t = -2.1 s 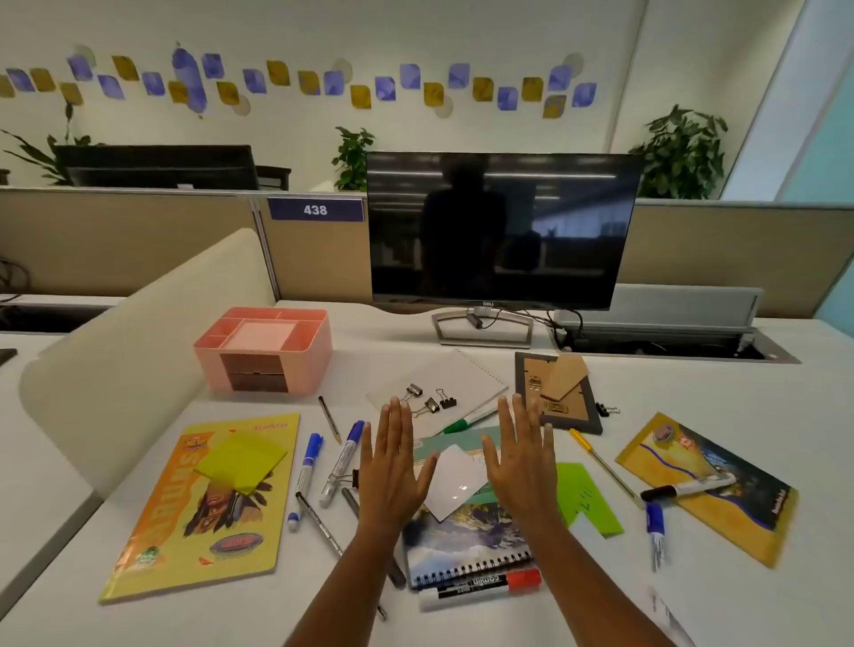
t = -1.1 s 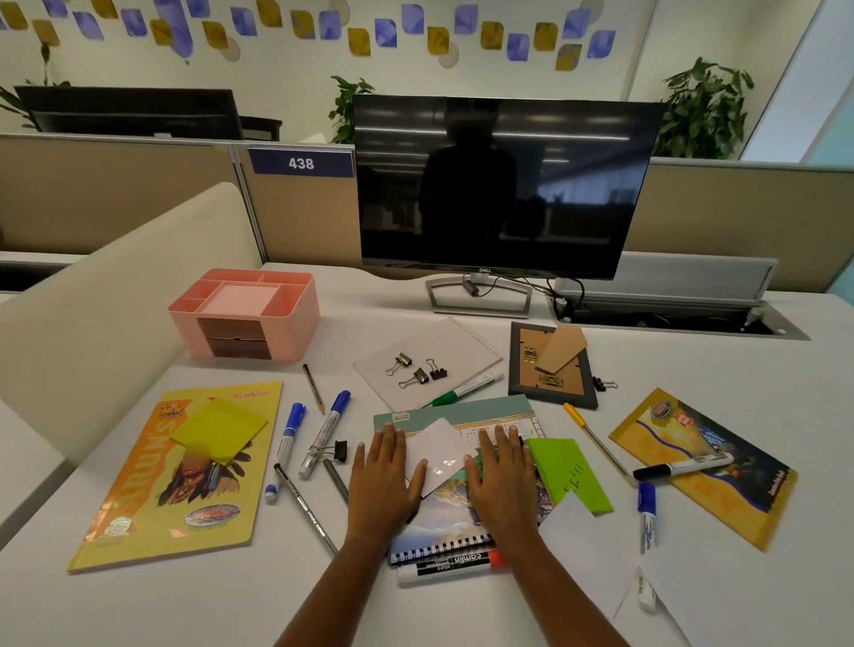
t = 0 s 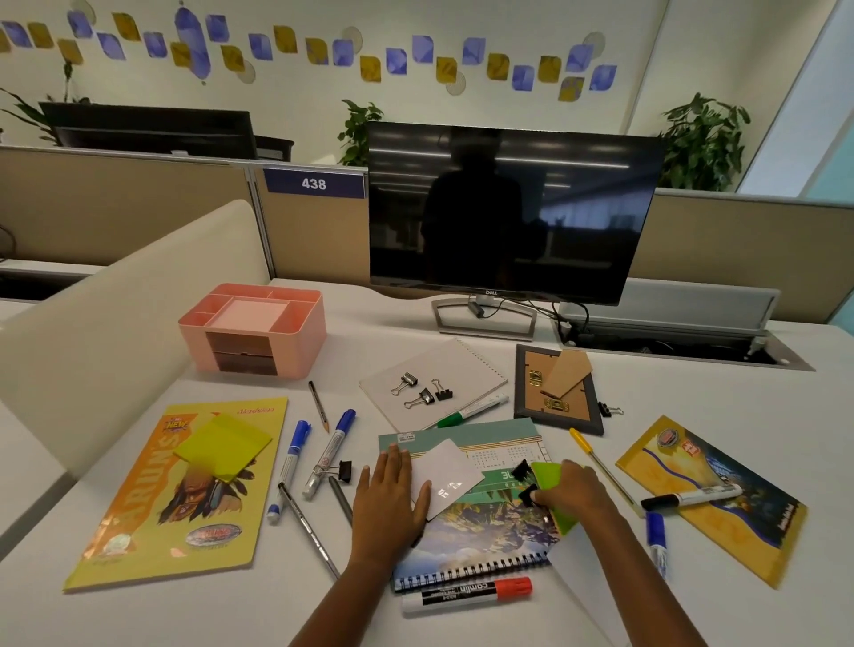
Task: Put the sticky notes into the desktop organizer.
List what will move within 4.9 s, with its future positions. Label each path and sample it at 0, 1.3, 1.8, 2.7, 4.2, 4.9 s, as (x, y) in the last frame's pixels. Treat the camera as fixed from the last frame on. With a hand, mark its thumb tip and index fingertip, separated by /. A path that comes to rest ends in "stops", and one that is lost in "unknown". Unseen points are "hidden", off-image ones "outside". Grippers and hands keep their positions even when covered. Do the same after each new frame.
green sticky note pad: (550, 488) (268, 322) (228, 271) (229, 291) hidden hidden
yellow sticky note pad: (223, 446) (223, 446) (223, 446) (212, 448) (222, 270) (240, 292)
left hand: (426, 484)/(402, 435) (204, 399)/(204, 432) (208, 391)/(226, 378) (206, 391)/(215, 381) (218, 405)/(228, 413) (216, 401)/(224, 406)
right hand: (526, 495)/(560, 478) (288, 309)/(293, 310) (254, 264)/(259, 267) (200, 427)/(233, 389) (246, 270)/(237, 264) (270, 311)/(264, 311)

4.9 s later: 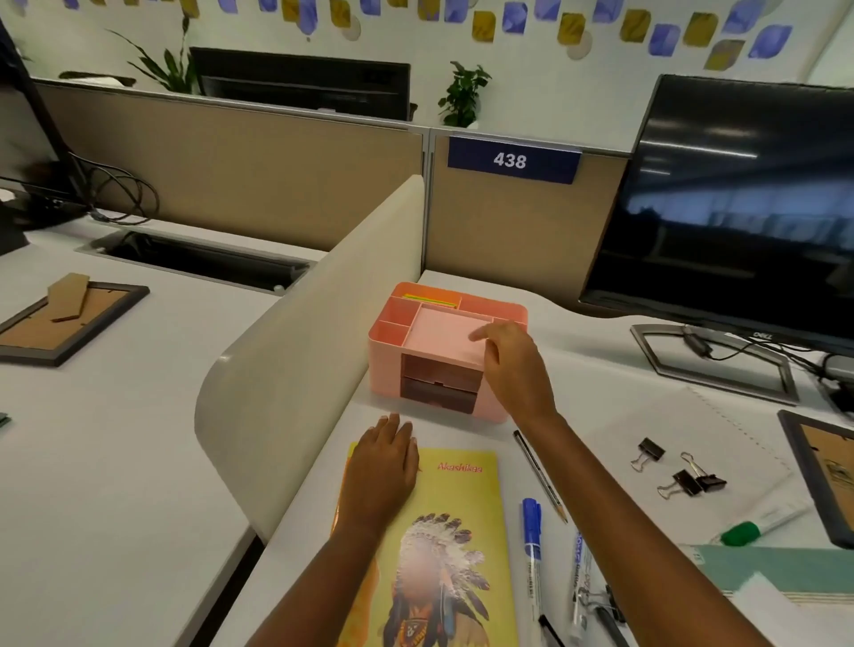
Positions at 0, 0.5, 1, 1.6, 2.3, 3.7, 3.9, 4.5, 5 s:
white square note: (787, 614) (787, 614) outside (755, 629) (535, 295) (497, 301) (488, 303) (479, 311) hidden
left hand: (411, 446)/(408, 445) (426, 457)/(414, 463) (473, 496)/(449, 488) (476, 491)/(449, 482) (465, 461)/(454, 453) (474, 454)/(459, 434) (477, 453)/(461, 429) (470, 460)/(461, 455) (470, 460)/(459, 447)
right hand: (491, 337)/(475, 333) (624, 512)/(600, 498) (727, 619)/(788, 591) (726, 588)/(759, 573) (581, 292)/(572, 288) (541, 288)/(522, 278) (526, 286)/(508, 281) (506, 320)/(498, 305) (510, 300)/(507, 301)

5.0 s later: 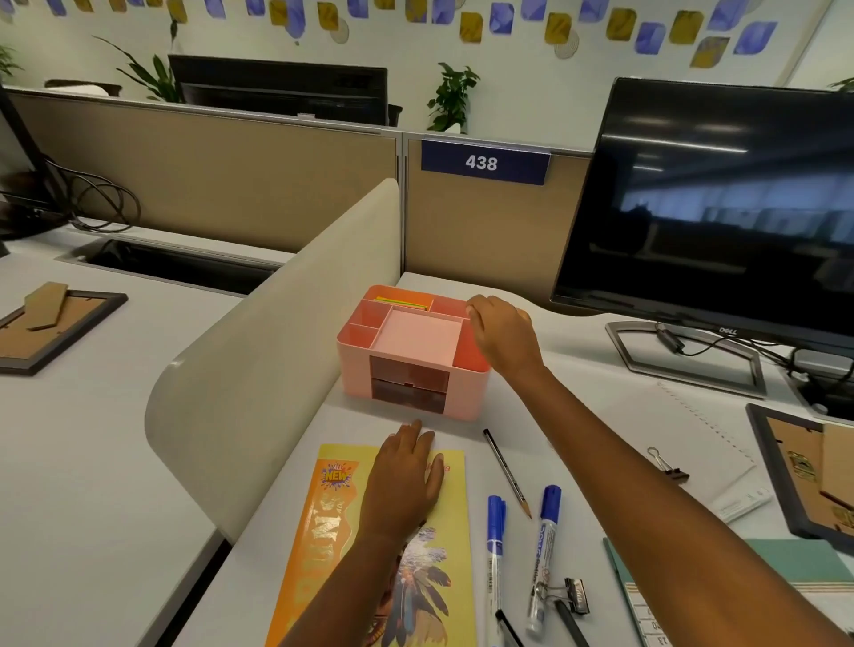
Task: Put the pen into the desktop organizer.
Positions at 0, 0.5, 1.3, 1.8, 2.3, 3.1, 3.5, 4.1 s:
white square note: hidden hidden outside outside (784, 557) (469, 292) (461, 302) (468, 295)
left hand: (437, 460)/(430, 447) (469, 460)/(457, 471) (738, 644)/(699, 614) (752, 633)/(692, 574) (539, 513)/(517, 503) (457, 465)/(457, 468) (456, 453)/(459, 466) (449, 436)/(458, 463)
right hand: (475, 301)/(474, 302) (647, 451)/(637, 448) outside outside (803, 539)/(791, 508) (500, 281)/(489, 275) (489, 297)/(479, 286) (512, 295)/(496, 284)

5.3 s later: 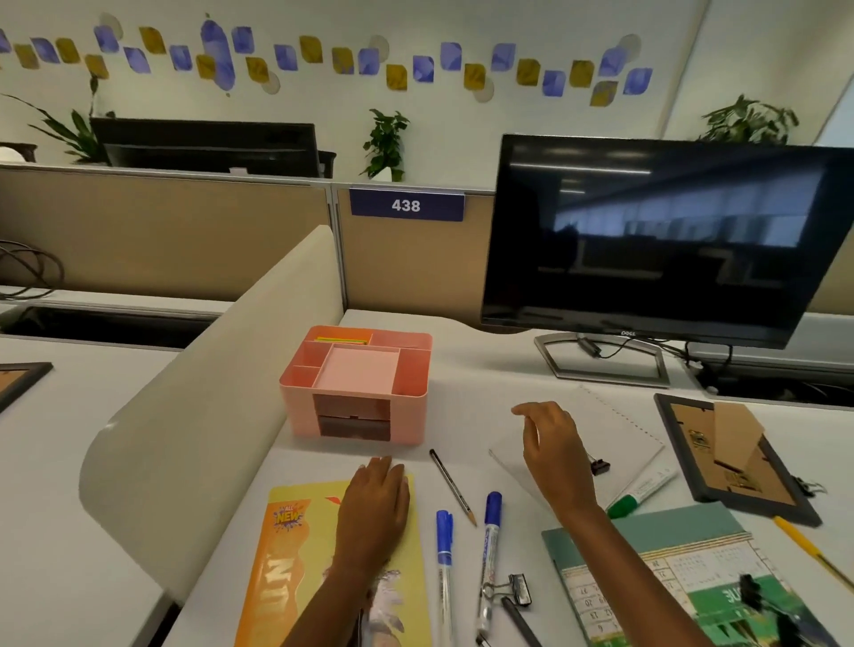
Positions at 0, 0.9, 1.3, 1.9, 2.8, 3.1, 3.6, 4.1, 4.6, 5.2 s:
white square note: hidden hidden outside outside (561, 465) (437, 338) (391, 332) (390, 340) (396, 341) hidden
left hand: (403, 479)/(399, 490) (784, 635)/(749, 640) outside/(791, 585) outside/(764, 619) (445, 499)/(431, 496) (393, 495)/(388, 500) (393, 504)/(393, 498) (392, 498)/(393, 498) (389, 500)/(386, 493) (385, 500)/(380, 495)
right hand: (527, 421)/(516, 412) outside outside outside (562, 423)/(556, 418) (468, 332)/(464, 333) (428, 320)/(417, 319) (420, 331)/(406, 310) (451, 392)/(442, 375) (460, 481)/(461, 470)

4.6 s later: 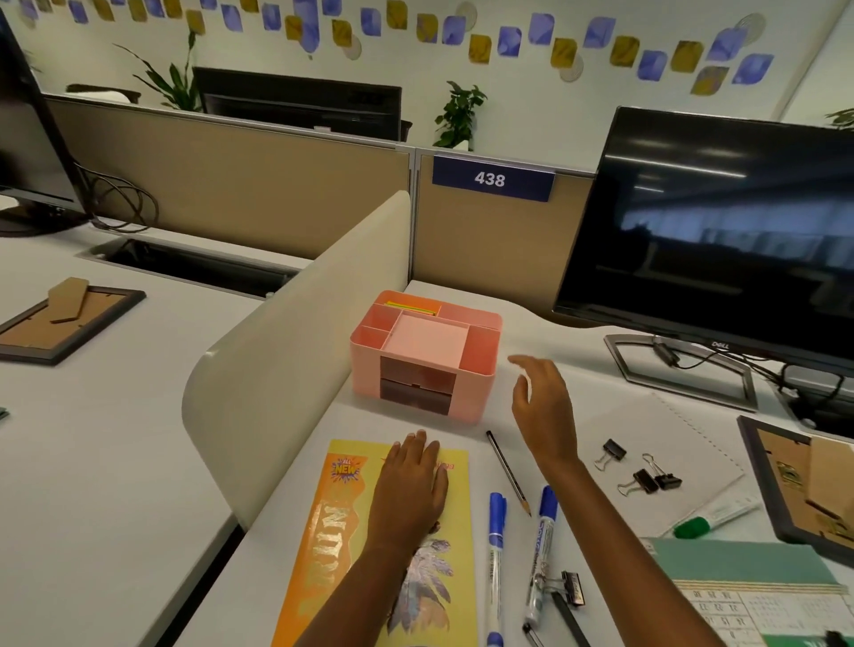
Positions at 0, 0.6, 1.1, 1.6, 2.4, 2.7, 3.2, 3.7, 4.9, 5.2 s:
clear ballpoint pen with gold tip: (508, 472) (506, 461) (469, 332) (383, 338) hidden hidden hidden hidden hidden hidden
silver and black pen: (534, 636) (534, 636) (534, 636) (534, 636) (534, 636) outside (555, 627) (585, 377) (419, 294) (410, 310)
right hand: (521, 377)/(512, 358) (517, 468)/(518, 456) (481, 315)/(477, 313) (394, 327)/(384, 327) (546, 557)/(534, 548) (541, 614)/(539, 606) (538, 605)/(530, 578) (664, 404)/(673, 407) (386, 318)/(383, 319) (376, 326)/(382, 334)

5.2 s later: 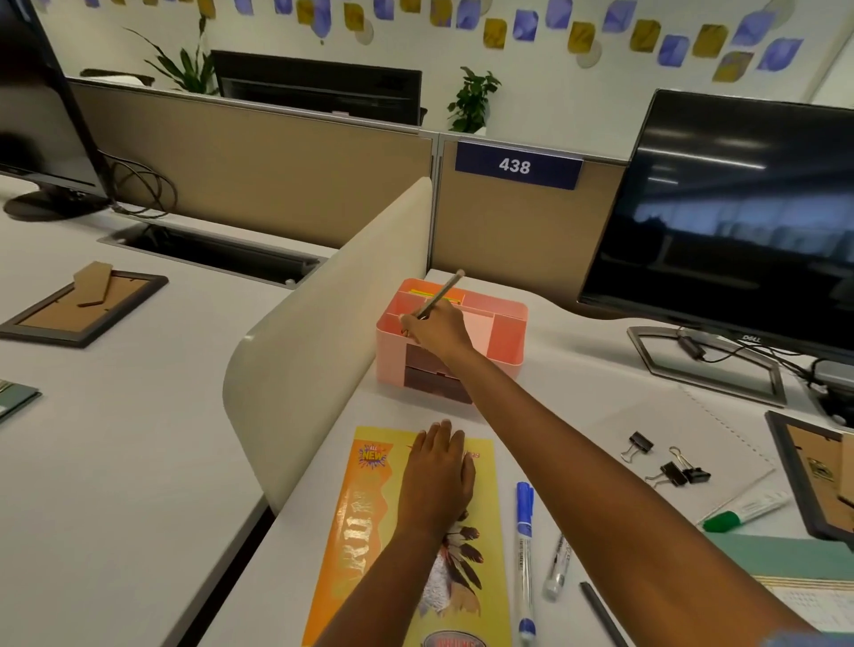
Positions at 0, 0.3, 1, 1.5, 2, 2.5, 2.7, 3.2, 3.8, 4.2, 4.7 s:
silver and black pen: (438, 297) (419, 313) stops
slim blue-capped white marker: (524, 562) (524, 562) (524, 562) (535, 520) (538, 317) (511, 358) stops
blue-capped whiteboard marker: (559, 564) (559, 564) (559, 564) (559, 564) (559, 564) (559, 564) (559, 564) (591, 498) (528, 346) (523, 344) (510, 353)
right hand: (403, 313)/(409, 322) (401, 316)/(404, 324) (510, 444)/(520, 444) (517, 463)/(524, 434) (546, 305)/(570, 288) (538, 368)/(540, 363) (567, 419)/(567, 419) (571, 449)/(580, 417) (516, 337)/(527, 319) (516, 334)/(520, 307) (496, 359)/(497, 334)

